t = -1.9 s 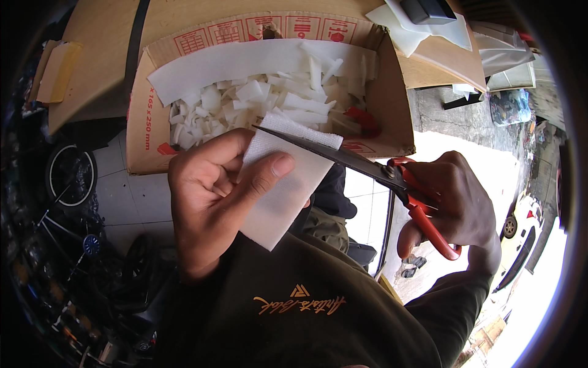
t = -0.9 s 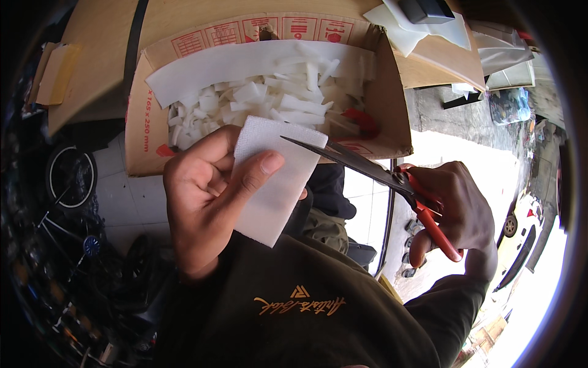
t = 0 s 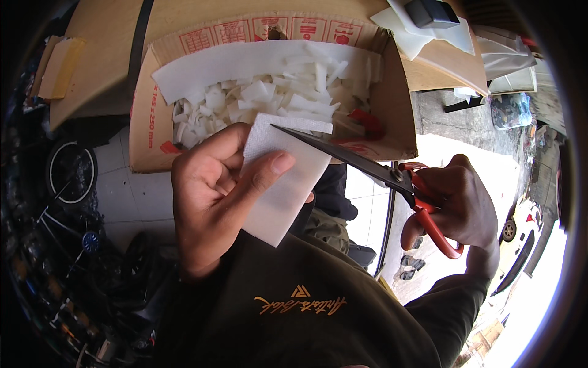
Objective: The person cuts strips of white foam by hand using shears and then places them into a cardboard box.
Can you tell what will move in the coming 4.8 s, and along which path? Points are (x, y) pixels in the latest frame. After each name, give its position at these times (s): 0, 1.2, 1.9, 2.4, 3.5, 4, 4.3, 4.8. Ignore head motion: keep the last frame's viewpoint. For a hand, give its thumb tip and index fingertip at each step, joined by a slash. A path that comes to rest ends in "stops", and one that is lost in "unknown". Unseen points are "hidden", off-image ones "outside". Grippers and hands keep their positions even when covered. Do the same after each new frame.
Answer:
left hand: (283, 150)/(287, 141) (295, 165)/(295, 153) (281, 145)/(282, 138) (282, 147)/(285, 139) (292, 156)/(293, 154) (289, 155)/(291, 153) (277, 143)/(281, 143) (285, 147)/(288, 144)
right hand: (399, 248)/(427, 201) (393, 240)/(432, 203) (416, 276)/(416, 181) (410, 262)/(425, 194) (407, 270)/(416, 191) (391, 239)/(433, 204) (421, 279)/(416, 185) (410, 269)/(410, 179)

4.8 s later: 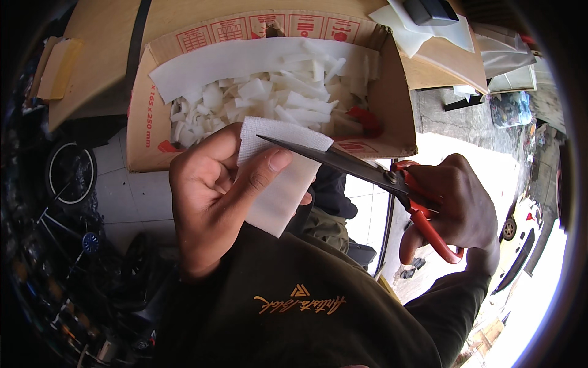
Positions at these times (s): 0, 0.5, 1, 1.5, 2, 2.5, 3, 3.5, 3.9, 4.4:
red-handled shears: (389, 181) (391, 179) (391, 182) (380, 181) (385, 174) (401, 191) (388, 186) (394, 180) stops
white rectangular foam piece: (279, 177) (278, 177) (277, 188) (285, 186) (281, 189) (264, 179) (271, 184) (277, 171) stops
left hand: (283, 145)/(286, 142) (281, 143)/(284, 139) (282, 150)/(286, 146) (284, 158)/(289, 155) (284, 159)/(291, 157) (272, 137)/(271, 131) (283, 145)/(265, 145) (281, 156)/(281, 145) (291, 163)/(296, 152) (284, 154)/(284, 149)
right hand: (410, 268)/(410, 177) (404, 265)/(421, 197) (410, 279)/(413, 179) (390, 258)/(415, 188) (387, 244)/(426, 201) (415, 287)/(417, 185) (405, 269)/(414, 186) (404, 262)/(417, 189) (413, 271)/(411, 181) (401, 260)/(430, 210)

